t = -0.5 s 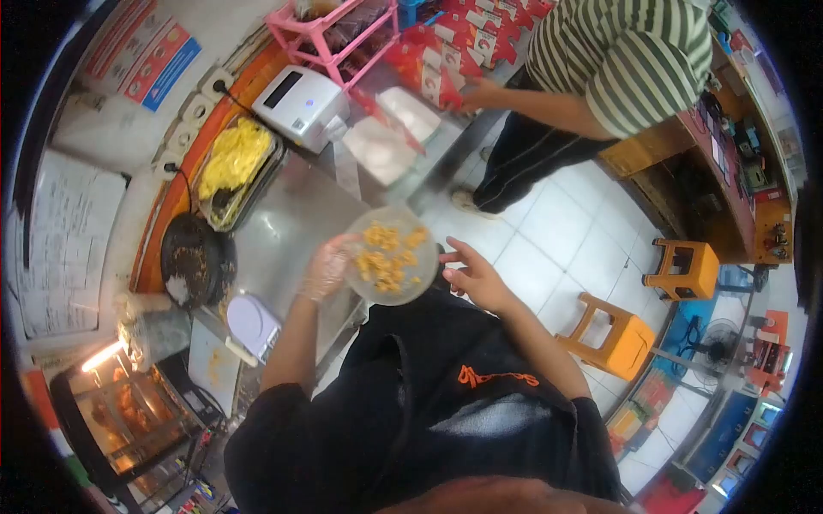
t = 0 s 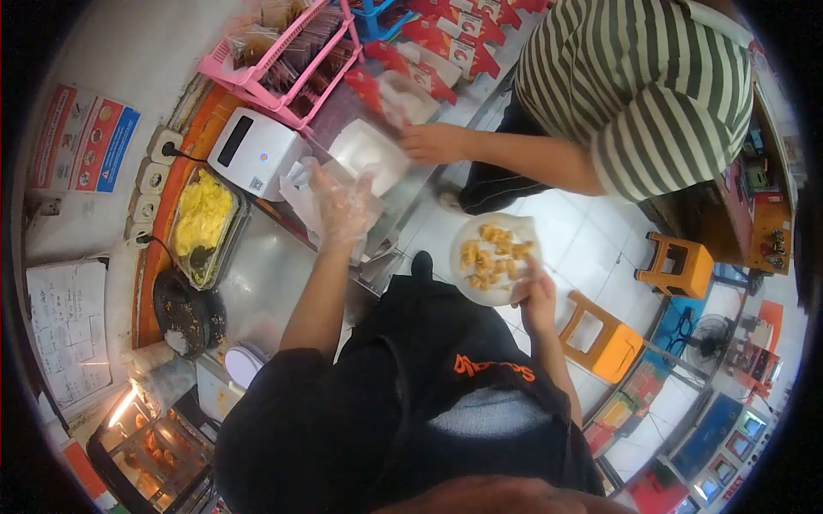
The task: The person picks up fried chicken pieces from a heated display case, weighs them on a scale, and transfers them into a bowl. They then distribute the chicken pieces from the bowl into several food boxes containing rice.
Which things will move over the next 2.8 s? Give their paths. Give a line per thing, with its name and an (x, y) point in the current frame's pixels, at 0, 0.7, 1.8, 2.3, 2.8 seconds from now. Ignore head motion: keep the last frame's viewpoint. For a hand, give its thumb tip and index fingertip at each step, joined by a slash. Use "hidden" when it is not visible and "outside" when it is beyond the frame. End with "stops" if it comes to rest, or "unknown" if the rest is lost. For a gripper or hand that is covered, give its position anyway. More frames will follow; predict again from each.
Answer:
translucent plastic bowl: (495, 258) (456, 243) (334, 110) (406, 116) (520, 249)
fried chicken pieces: (494, 257) (462, 243) (354, 150) stops
open paper food box with rice: (364, 159) (348, 164) (344, 167) (324, 152) (354, 163)
left hand: (362, 175)/(325, 163) (361, 171)/(343, 173) (358, 204)/(351, 202) (361, 165)/(347, 148) (390, 173)/(388, 162)
right hand: (526, 279)/(522, 257) (497, 246)/(487, 239) (363, 125)/(360, 116) (422, 152)/(428, 136) (523, 282)/(539, 265)

